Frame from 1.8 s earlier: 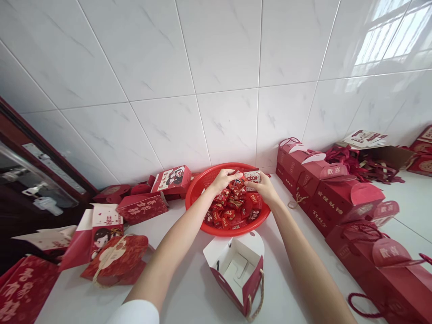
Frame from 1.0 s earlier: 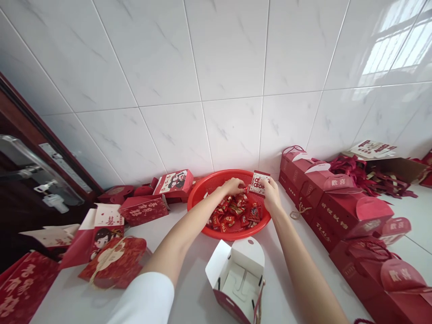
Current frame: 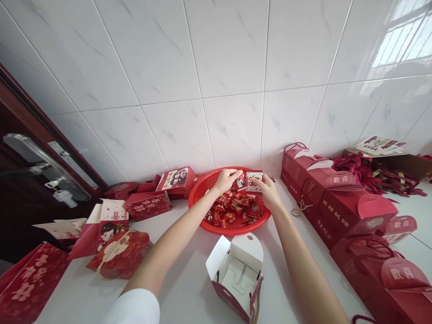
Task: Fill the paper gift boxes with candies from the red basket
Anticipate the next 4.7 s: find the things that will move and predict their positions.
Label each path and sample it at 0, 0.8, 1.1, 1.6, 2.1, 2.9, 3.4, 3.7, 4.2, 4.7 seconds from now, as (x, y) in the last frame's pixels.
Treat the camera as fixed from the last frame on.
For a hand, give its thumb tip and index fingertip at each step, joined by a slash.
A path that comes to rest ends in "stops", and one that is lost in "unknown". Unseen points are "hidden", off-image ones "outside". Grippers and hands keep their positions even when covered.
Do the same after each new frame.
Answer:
white and red patterned snack packet: (254, 182) (259, 179) (259, 179) (258, 179) (256, 180) (256, 201) (250, 216) (254, 212) (241, 236) (263, 226)
small red packet with pale label: hidden hidden hidden (238, 188) (238, 180) (231, 222) (239, 239) (240, 268) (240, 281) (240, 281)
left hand: (244, 170)/(238, 180) (252, 199)/(255, 196) (247, 206)/(254, 200) (238, 190)/(237, 189) (241, 182)/(238, 179) (228, 231)/(231, 210) (232, 253)/(233, 242) (229, 278)/(239, 264) (218, 219)/(222, 214) unknown
right hand: (251, 178)/(253, 176) (257, 178)/(261, 176) (257, 179)/(261, 177) (256, 178)/(258, 176) (253, 180)/(255, 177) (253, 200)/(249, 192) (246, 215)/(242, 201) (248, 212)/(246, 196) (243, 234)/(238, 230) (265, 223)/(258, 219)

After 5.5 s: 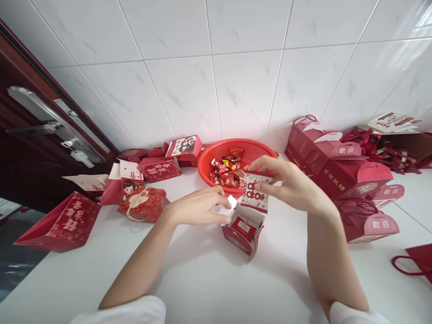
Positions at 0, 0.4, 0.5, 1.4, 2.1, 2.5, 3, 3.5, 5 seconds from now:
small red gift box with rope handle: (244, 229) (239, 234) (240, 231) (241, 230) (241, 223) (244, 225) (251, 225) (251, 222) (277, 209)
white and red patterned snack packet: (257, 191) (237, 230) hidden hidden (244, 219) hidden hidden hidden hidden
left hand: (232, 220)/(232, 213) (221, 240)/(228, 212) (220, 241)/(225, 214) (222, 224)/(225, 229) unknown
right hand: (258, 184)/(249, 174) (246, 211)/(239, 207) (250, 209)/(244, 208) (256, 222)/(263, 225) (262, 220)/(261, 217) (253, 214)/(251, 197) (263, 213)/(258, 214) (269, 210)/(261, 212) (278, 182)/(281, 189)

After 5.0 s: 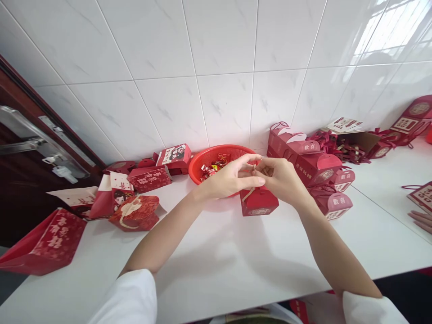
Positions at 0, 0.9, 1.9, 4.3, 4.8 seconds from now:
small red gift box with rope handle: (259, 198) (264, 207) (258, 209) (357, 198) (357, 198)
red floral gift box with gold characters: (50, 241) (50, 241) (50, 241) (49, 245) (110, 231)
left hand: (265, 182)/(264, 159) (256, 198)/(257, 195) (262, 211)/(257, 195) (75, 212)/(58, 208) unknown
right hand: (256, 174)/(258, 179) (253, 175)/(258, 165) (268, 187)/(262, 187) (271, 196)/(266, 195) (250, 209)/(247, 212)

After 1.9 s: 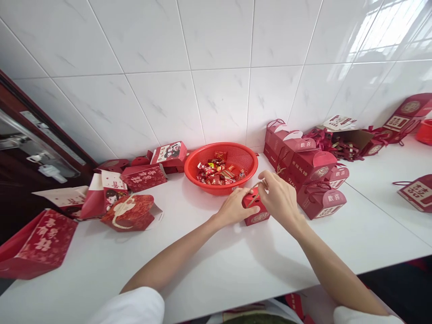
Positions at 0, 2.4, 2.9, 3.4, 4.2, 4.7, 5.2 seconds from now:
small red gift box with rope handle: (255, 207) (347, 192) stops
red floral gift box with gold characters: (41, 244) (35, 248) (101, 231) (169, 214) (218, 214) (217, 221) (223, 205)
left hand: (259, 209)/(254, 193) (63, 213)/(45, 209) unknown
right hand: (265, 185)/(259, 184) (267, 194)/(263, 193) (246, 207)/(243, 210) (228, 203)/(221, 202) (222, 232)/(213, 210) (222, 213)/(219, 195) (233, 191)/(236, 199)

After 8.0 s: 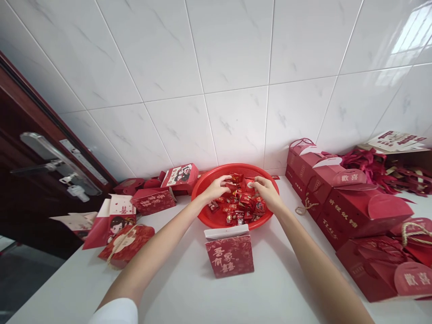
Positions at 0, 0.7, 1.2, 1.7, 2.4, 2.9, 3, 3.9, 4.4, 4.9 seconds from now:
red wrapped candy packet: (248, 187) (247, 188) (248, 187) (247, 187) (247, 188) (247, 188) (247, 188) (248, 186) (255, 178) (258, 177)
left hand: (228, 190)/(233, 177) (213, 210)/(217, 207) (223, 192)/(226, 185) (216, 218)/(218, 210) (229, 198)/(231, 194) (230, 218)/(231, 217) (230, 211)/(231, 211) (245, 183)/(241, 185) (246, 189)/(248, 193) (238, 208)/(246, 194)
right hand: (250, 184)/(254, 186) (249, 185)/(252, 185) (248, 185)/(251, 185) (248, 185)/(251, 185) (247, 185)/(251, 185) (248, 185)/(251, 186) (248, 185)/(252, 186) (245, 186)/(249, 184) (254, 178)/(257, 178) (255, 177)/(258, 176)

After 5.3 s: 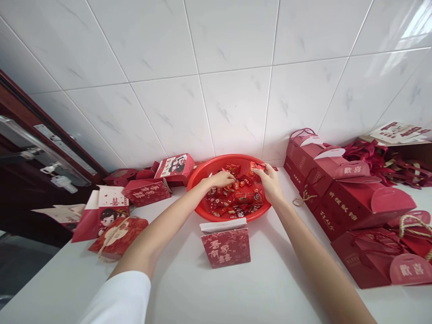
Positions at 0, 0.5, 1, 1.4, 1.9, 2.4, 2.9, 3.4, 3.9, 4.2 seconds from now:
red wrapped candy packet: (257, 168) (256, 169) (255, 169) (254, 170) (254, 169) (253, 170) (252, 170) (243, 173) (242, 179) (242, 179)
dark red candy with cartoon face: hidden hidden hidden hidden (241, 183) (233, 175) (234, 169) (225, 176) (217, 180) (216, 183)
left hand: (233, 182)/(235, 185) (227, 193)/(232, 179) (232, 180)/(236, 176) (233, 191)/(243, 177) (239, 180)/(242, 176) (237, 169)/(233, 171) (236, 159)/(238, 162) (232, 178)/(224, 163) (225, 181)/(214, 169) (222, 182)/(213, 170)
right hand: (253, 168)/(256, 168) (251, 169)/(255, 169) (250, 170)/(253, 169) (250, 171)/(253, 171) (249, 170)/(253, 170) (247, 171)/(250, 172) (245, 170)/(248, 171) (237, 175)/(240, 176) (233, 181)/(238, 181) (236, 180)/(237, 182)

